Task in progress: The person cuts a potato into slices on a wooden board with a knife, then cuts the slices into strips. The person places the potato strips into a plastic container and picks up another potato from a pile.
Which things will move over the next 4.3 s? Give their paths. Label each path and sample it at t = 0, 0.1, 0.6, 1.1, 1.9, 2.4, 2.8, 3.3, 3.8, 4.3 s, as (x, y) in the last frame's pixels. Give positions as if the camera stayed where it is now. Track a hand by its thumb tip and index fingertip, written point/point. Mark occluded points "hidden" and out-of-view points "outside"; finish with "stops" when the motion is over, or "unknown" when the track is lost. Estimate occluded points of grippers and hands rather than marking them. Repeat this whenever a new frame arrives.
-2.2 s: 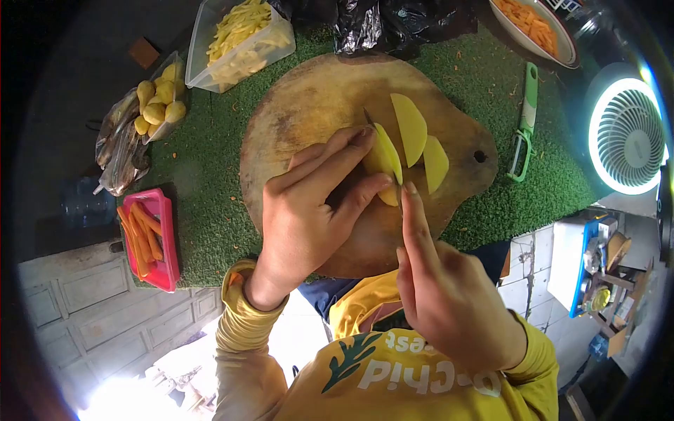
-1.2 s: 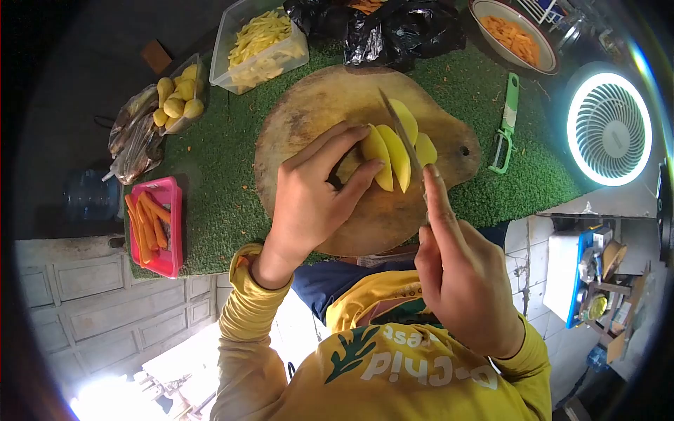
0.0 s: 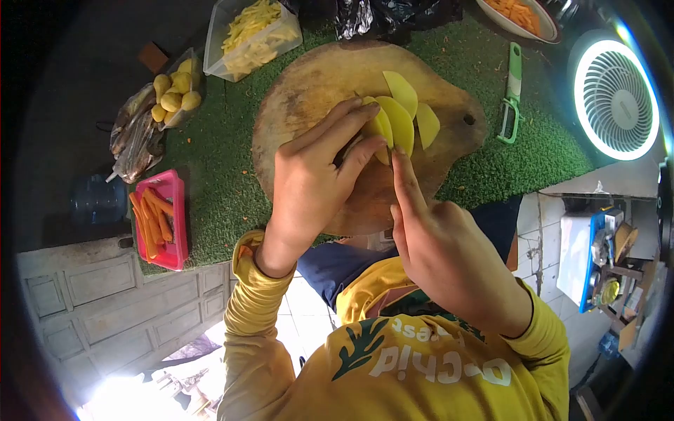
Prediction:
kitchen knife: (391, 156) (396, 170) (423, 129) (392, 128) (391, 125) (417, 127) (419, 141) (411, 138) (403, 148) (353, 177)
peeled potato chunk: (373, 131) (373, 130) (366, 134) (363, 135) (362, 130) (364, 136) (358, 138) (355, 151) (330, 170) (338, 181)
left hand: (375, 145)/(369, 111) (375, 142)/(366, 110) (369, 141)/(364, 109) (367, 142)/(356, 110) (368, 144)/(353, 108) (385, 163)/(368, 96) (378, 164)/(364, 94) (355, 168)/(354, 124) (325, 156)/(309, 136) (341, 199)/(321, 165)
right hand: (398, 227)/(397, 155) (408, 244)/(406, 176) (443, 220)/(448, 140) (417, 226)/(419, 131) (411, 224)/(416, 131) (435, 217)/(442, 135) (431, 225)/(444, 142) (430, 225)/(439, 139) (426, 225)/(426, 150) (387, 268)/(385, 189)

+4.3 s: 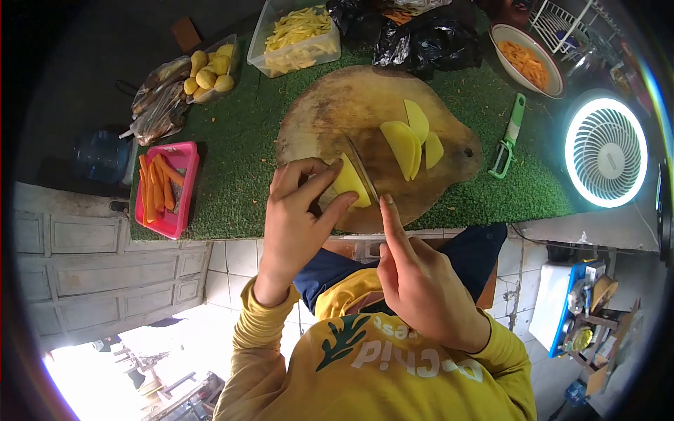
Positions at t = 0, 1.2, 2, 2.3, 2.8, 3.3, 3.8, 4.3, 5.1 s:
kitchen knife: (366, 181) (366, 180) (359, 180) (360, 177) (361, 186) (356, 184) (358, 184) (380, 193) (356, 192)
right hand: (380, 266)/(391, 195) (384, 259)/(383, 187) (373, 258)/(373, 189) (372, 251)/(373, 184) (378, 247)/(375, 180) (369, 246)/(369, 179) (369, 244)/(366, 179) (399, 263)/(396, 199) (373, 255)/(365, 191)

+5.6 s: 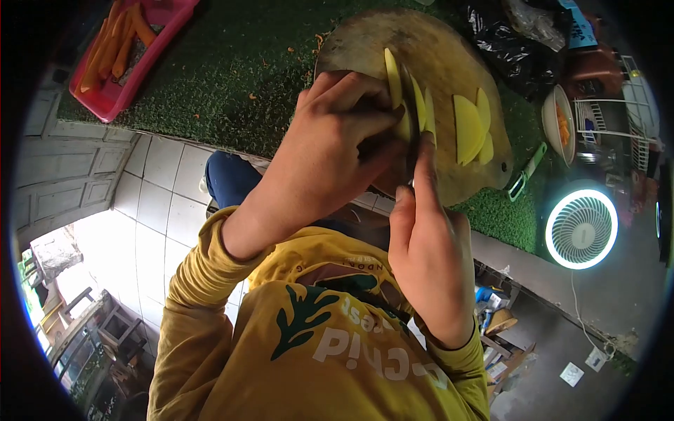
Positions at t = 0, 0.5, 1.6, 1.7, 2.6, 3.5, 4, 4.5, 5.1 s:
kitchen knife: (413, 132) (428, 156) (417, 147) (420, 169) (449, 177) (488, 183) (509, 186) (510, 190) (502, 198)
bunch of potato strips: (424, 111) (424, 111) (424, 111) (424, 111) (426, 147) (475, 176) (434, 152) (434, 139) (425, 139)
left hand: (386, 149)/(394, 120) (393, 132)/(403, 100) (388, 135)/(396, 114) (389, 133)/(399, 109) (396, 125)/(442, 124) (434, 160)/(480, 153) (393, 140)/(443, 141) (410, 142)/(436, 130) (400, 143)/(430, 136)
right hand: (403, 198)/(433, 136) (412, 222)/(452, 154) (403, 220)/(437, 156) (410, 241)/(441, 177) (450, 221)/(453, 178) (504, 254)/(515, 214) (510, 257)/(527, 225) (508, 265)/(527, 232) (499, 266)/(521, 230)

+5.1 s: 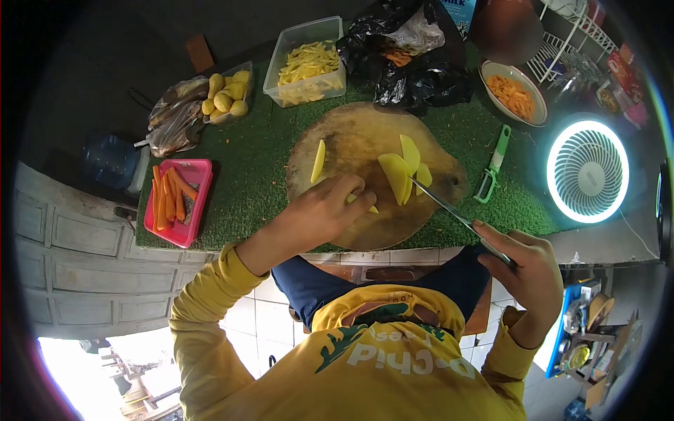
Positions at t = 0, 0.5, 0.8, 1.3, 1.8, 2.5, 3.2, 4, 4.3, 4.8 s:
kitchen knife: (448, 208) (452, 212) (451, 215) (498, 223) (499, 216) (487, 182) (508, 197) (511, 210) (466, 201) (388, 209)
bunch of potato strips: (360, 202) (357, 210) (296, 60) (299, 16) (297, 43) hidden hidden hidden hidden hidden
single potato strip: (318, 161) (318, 161) (318, 161) (318, 161) (318, 161) (318, 148) (297, 33) hidden hidden hidden
small potato slice: (423, 178) (423, 178) (423, 178) (423, 178) (423, 178) (423, 178) (423, 178) (436, 149) (337, 166) (333, 182)
left hand: (351, 212)/(367, 198) (351, 222)/(372, 205) (314, 64)/(306, 59) (306, 17)/(296, 12) (309, 25)/(303, 34) (322, 159)/(312, 154) (301, 33)/(295, 25) (427, 148)/(444, 132) (329, 167)/(325, 156) (320, 197)/(319, 185)
right hand: (485, 265)/(477, 224) (485, 268)/(480, 227) (486, 275)/(483, 232) (510, 282)/(518, 241) (511, 272)/(519, 232) (497, 249)/(503, 209) (508, 259)/(519, 220) (509, 270)/(521, 232) (479, 264)/(487, 225) (403, 267)/(407, 226)

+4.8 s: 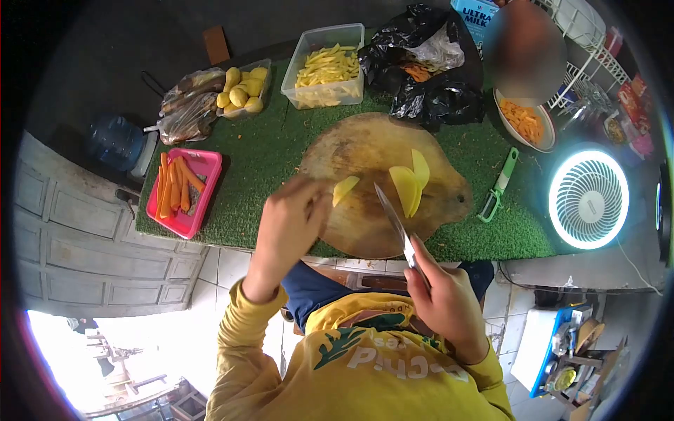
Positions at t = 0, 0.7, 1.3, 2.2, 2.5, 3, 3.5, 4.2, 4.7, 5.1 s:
kitchen knife: (396, 221) (367, 205) (368, 212) (358, 204) (354, 202) (395, 241) (423, 232) (434, 231) stops
small potato slice: (344, 189) (349, 188) (347, 190) (343, 195) (343, 194) (350, 190) (349, 195) (370, 155) (375, 160) (319, 83)
left hand: (330, 203)/(330, 191) (343, 198)/(337, 181) (340, 198)/(335, 183) (339, 200)/(335, 188) (341, 200)/(336, 191) (355, 171)/(350, 155) (340, 193)/(347, 186) (370, 160)/(368, 147) (365, 158)/(371, 146) (327, 90)/(325, 76)
right hand: (405, 278)/(412, 239) (377, 262)/(381, 215) (385, 268)/(382, 226) (376, 263)/(374, 214) (370, 261)/(371, 211) (414, 292)/(412, 251) (442, 283)/(440, 243) (449, 289)/(451, 249) (449, 294)/(451, 252) (451, 289)/(453, 246)

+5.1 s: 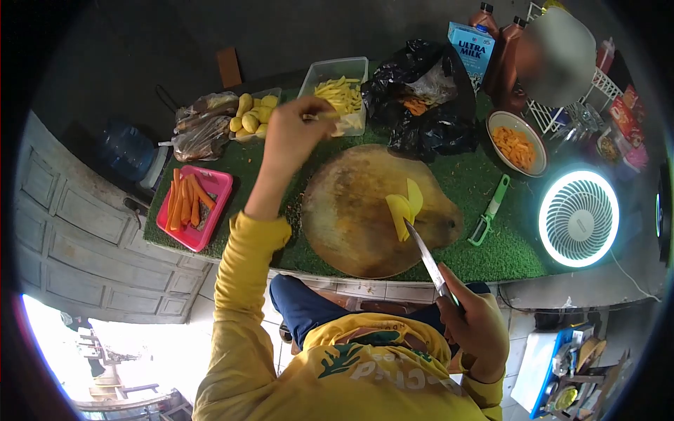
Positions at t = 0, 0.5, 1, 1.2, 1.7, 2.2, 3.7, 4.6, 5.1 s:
kitchen knife: (425, 256) (442, 255) (446, 258) (453, 248) (453, 251) (412, 249) (381, 228) (385, 245) (402, 256)
small potato slice: (324, 117) (327, 63) hidden hidden hidden hidden hidden hidden hidden
large half-moon potato slice: (398, 214) (398, 214) (398, 214) (398, 214) (395, 222) (367, 221) (372, 218) stops
left hand: (331, 123)/(330, 110) (331, 67)/(324, 81) (355, 94)/(349, 90) (390, 201)/(402, 182) (380, 221)/(398, 213) (351, 227)/(362, 204) (366, 238)/(363, 202) (367, 236)/(364, 202) (362, 230)/(360, 206)
right hand: (440, 306)/(442, 267) (452, 307)/(456, 269) (453, 306)/(459, 269) (459, 298)/(465, 263) (459, 302)/(465, 268) (418, 303)/(428, 256) (376, 294)/(393, 241) (378, 314)/(398, 258) (411, 325)/(413, 270)

